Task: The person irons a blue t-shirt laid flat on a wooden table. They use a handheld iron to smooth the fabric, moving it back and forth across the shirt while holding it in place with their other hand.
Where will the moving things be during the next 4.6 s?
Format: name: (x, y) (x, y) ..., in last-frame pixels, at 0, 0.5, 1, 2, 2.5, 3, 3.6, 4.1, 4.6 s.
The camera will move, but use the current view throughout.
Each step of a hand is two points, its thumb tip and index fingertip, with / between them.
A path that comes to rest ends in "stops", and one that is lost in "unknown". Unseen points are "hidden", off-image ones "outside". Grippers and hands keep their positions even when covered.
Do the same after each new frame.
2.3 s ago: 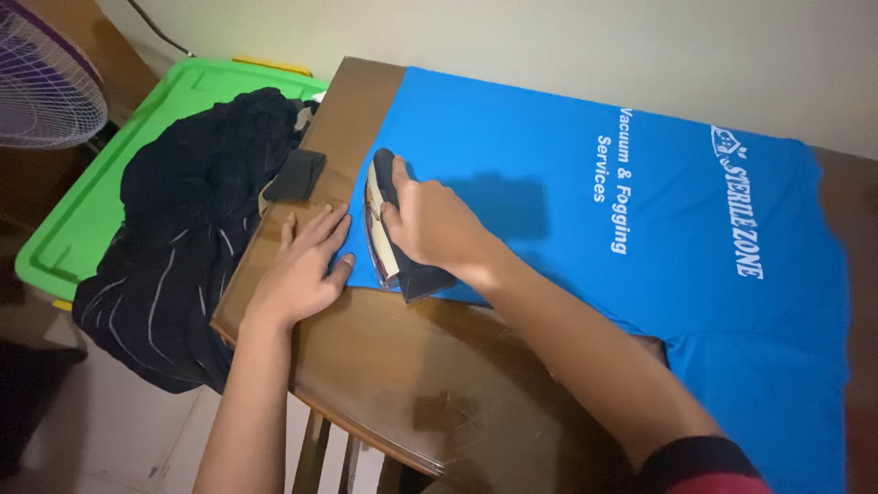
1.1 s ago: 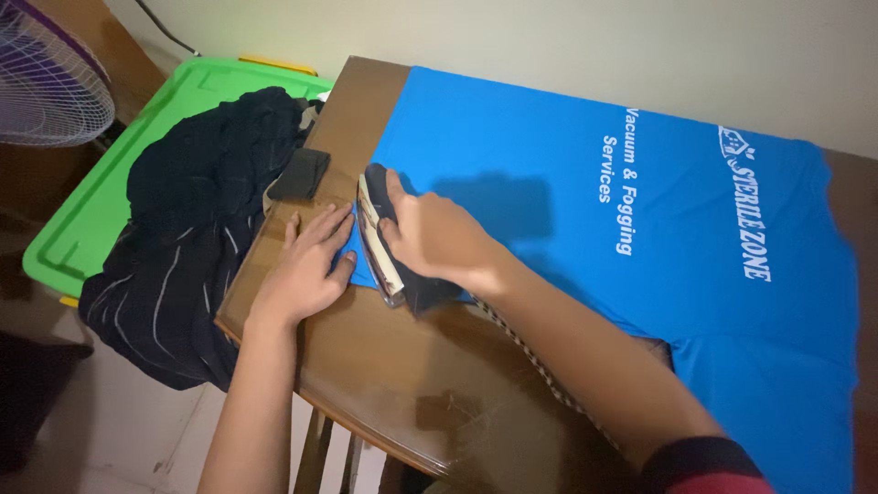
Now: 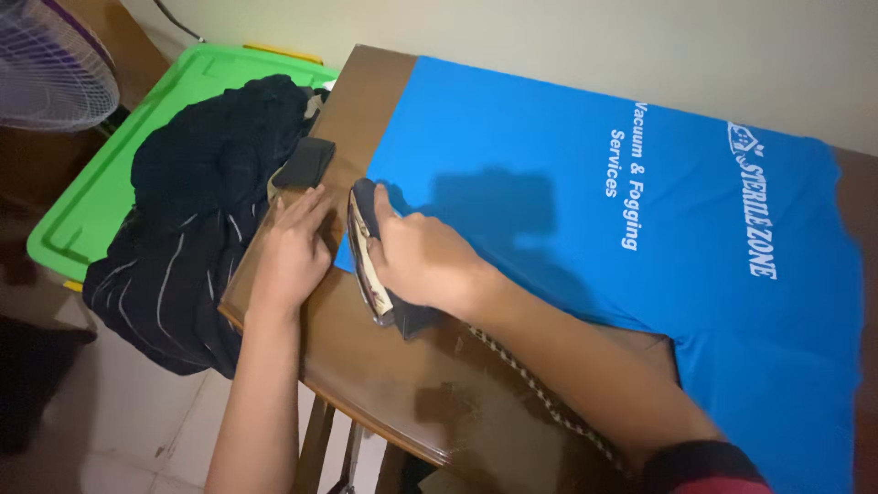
black and cream clothes iron: (388, 261) (375, 262) (376, 256) (403, 221) (413, 217) (419, 220) (429, 221) (435, 225) (442, 227)
left hand: (310, 233)/(329, 196) (304, 227)/(316, 198) (308, 224)/(316, 195) (339, 254)/(357, 218) (341, 251)/(353, 218) (342, 252)/(352, 218) (330, 251)/(347, 218) stops
right hand: (377, 243)/(391, 188) (364, 244)/(380, 188) (368, 238)/(382, 181) (392, 199)/(403, 147) (403, 196)/(418, 145) (407, 199)/(425, 145) (420, 199)/(435, 147) (429, 203)/(444, 152) (435, 205)/(454, 153)

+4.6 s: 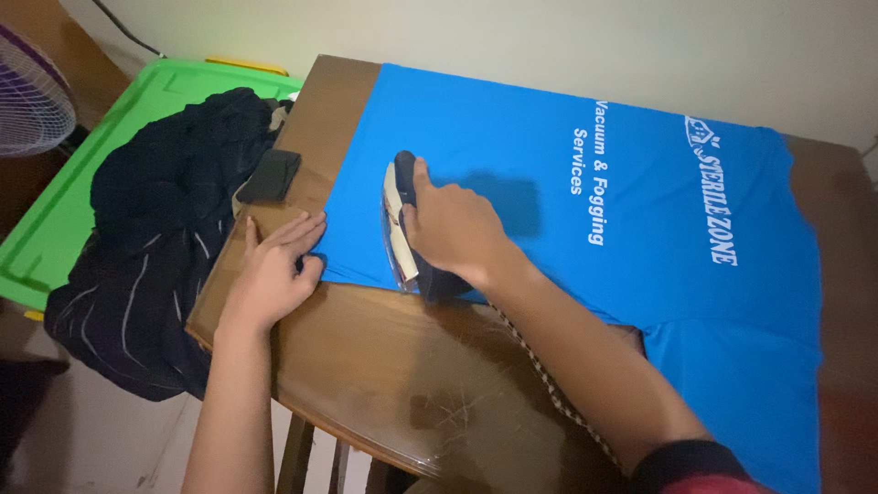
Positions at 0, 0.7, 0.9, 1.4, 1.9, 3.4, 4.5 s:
black and cream clothes iron: (417, 231) (422, 233) (427, 238) (441, 241) (448, 244) (473, 241) (492, 249)
left hand: (309, 261)/(322, 226) (357, 209)/(363, 178) (385, 186)/(387, 152) (391, 178)/(378, 154) (402, 182)/(379, 156) stops
right hand: (409, 209)/(425, 158) (414, 213)/(431, 163) (417, 219)/(434, 168) (436, 225)/(454, 175) (441, 228)/(458, 181) (465, 218)/(489, 177) (486, 230)/(512, 199)

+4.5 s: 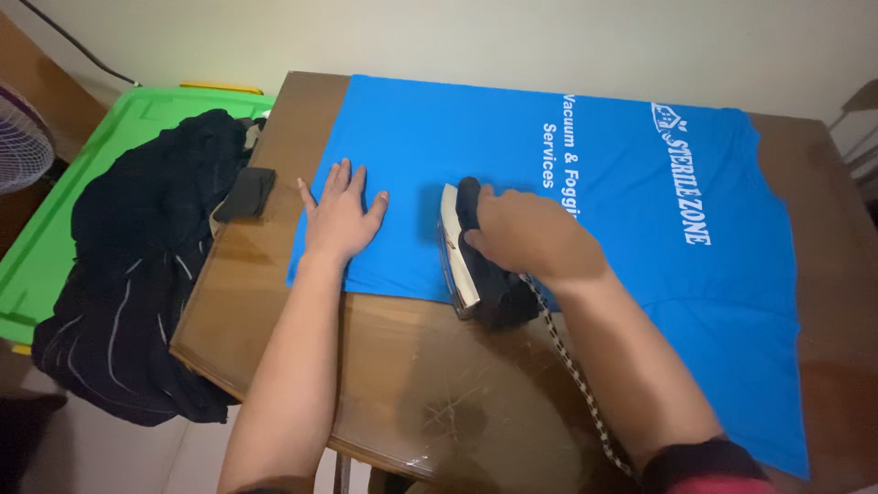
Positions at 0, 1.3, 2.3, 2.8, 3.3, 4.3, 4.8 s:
black and cream clothes iron: (479, 255) (495, 249) (522, 264) (537, 265) (550, 264) (559, 256) (568, 258)
left hand: (384, 196)/(359, 167) (433, 222)/(417, 189) (450, 226)/(419, 189) (465, 245)/(418, 189) (466, 243)/(417, 189) (500, 260)/(489, 218) (509, 264)/(487, 218)
right hand: (472, 237)/(496, 205) (483, 222)/(500, 174) (517, 236)/(534, 190) (534, 236)/(551, 190) (542, 234)/(558, 184) (554, 231)/(577, 180) (571, 238)/(584, 182)

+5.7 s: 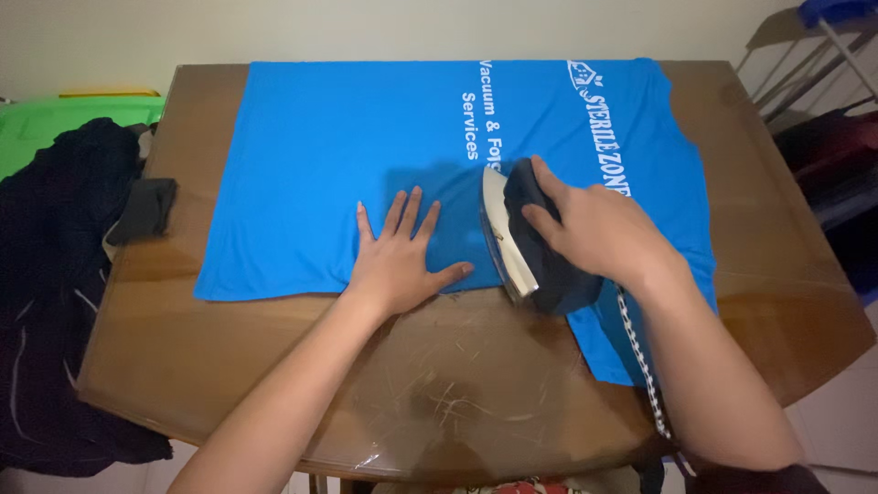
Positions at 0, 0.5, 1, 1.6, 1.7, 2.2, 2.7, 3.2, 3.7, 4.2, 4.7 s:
black and cream clothes iron: (534, 237) (539, 231) (549, 226) (568, 232) (576, 240) (580, 241) (586, 243) (590, 240) (598, 239) (603, 238) (614, 239)
left hand: (470, 272)/(433, 201) (473, 282)/(434, 203) (473, 282)/(434, 203) (472, 280)/(435, 202) (472, 280)/(435, 202) (472, 279)/(433, 202) (471, 282)/(432, 203) (471, 281)/(433, 203) (466, 275)/(432, 201) (526, 242)/(514, 190) (548, 256)/(532, 214)
right hand: (530, 212)/(536, 155) (538, 202)/(541, 152) (548, 196)/(556, 145) (564, 205)/(570, 152) (573, 214)/(577, 163) (576, 216)/(587, 163) (582, 218)/(593, 163) (590, 213)/(600, 162) (597, 211)/(609, 155) (601, 212)/(614, 156) (611, 210)/(623, 158)

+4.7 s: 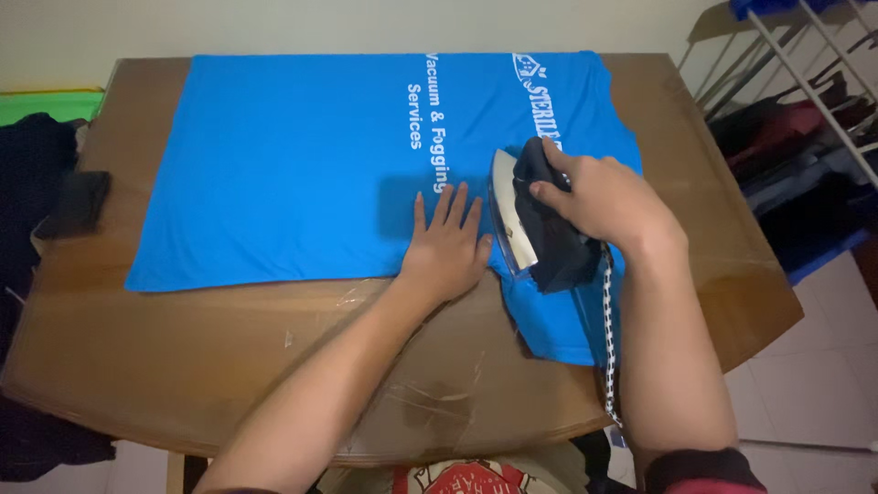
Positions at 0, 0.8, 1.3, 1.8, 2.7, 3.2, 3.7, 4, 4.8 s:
black and cream clothes iron: (540, 218) (552, 219) (560, 222) (569, 219) (582, 226) (581, 216) (592, 214) (597, 226) (603, 212)
left hand: (487, 238)/(472, 199) (487, 241)/(469, 197) (487, 242)/(468, 197) (505, 255)/(465, 197) (503, 262)/(480, 203) (510, 252)/(491, 182) (533, 225)/(521, 187) stops
right hand: (534, 190)/(546, 141) (549, 193)/(559, 139) (558, 196)/(570, 144) (566, 192)/(578, 136) (583, 213)/(596, 158) (578, 190)/(591, 133) (586, 185)/(595, 134) (591, 199)/(603, 145) (597, 182)/(614, 132)

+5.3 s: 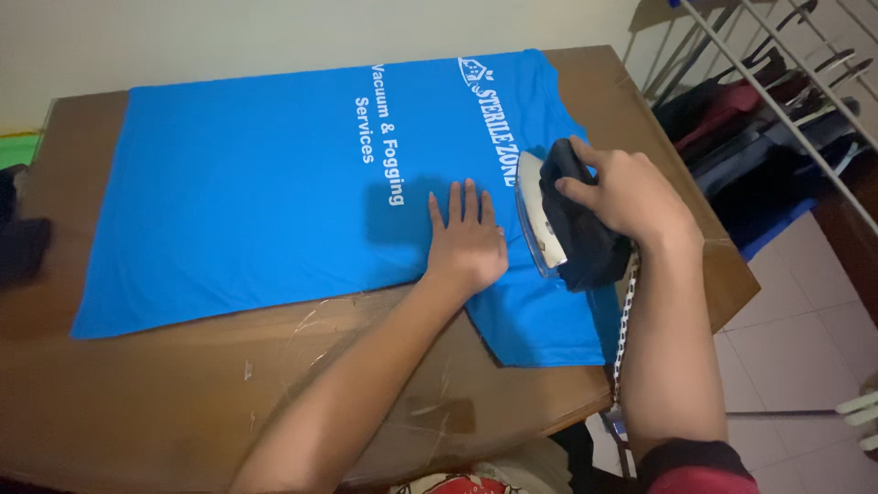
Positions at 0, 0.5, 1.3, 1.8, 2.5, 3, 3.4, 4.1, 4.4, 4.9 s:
black and cream clothes iron: (569, 217) (580, 222) (592, 197) (602, 200) (619, 217) (626, 207) (622, 196) (640, 213) (679, 181) (699, 115)
left hand: (499, 231)/(481, 192) (514, 236)/(487, 193) (521, 237)/(503, 195) (522, 242)/(501, 197) stops
right hand: (559, 188)/(573, 138) (571, 197)/(580, 143) (587, 168)/(603, 120) (602, 172)/(619, 133) (615, 186)/(635, 145) (624, 174)/(641, 140) (626, 163)/(643, 127) (649, 188)/(657, 143) (697, 171)/(708, 122) (745, 104)/(732, 95)

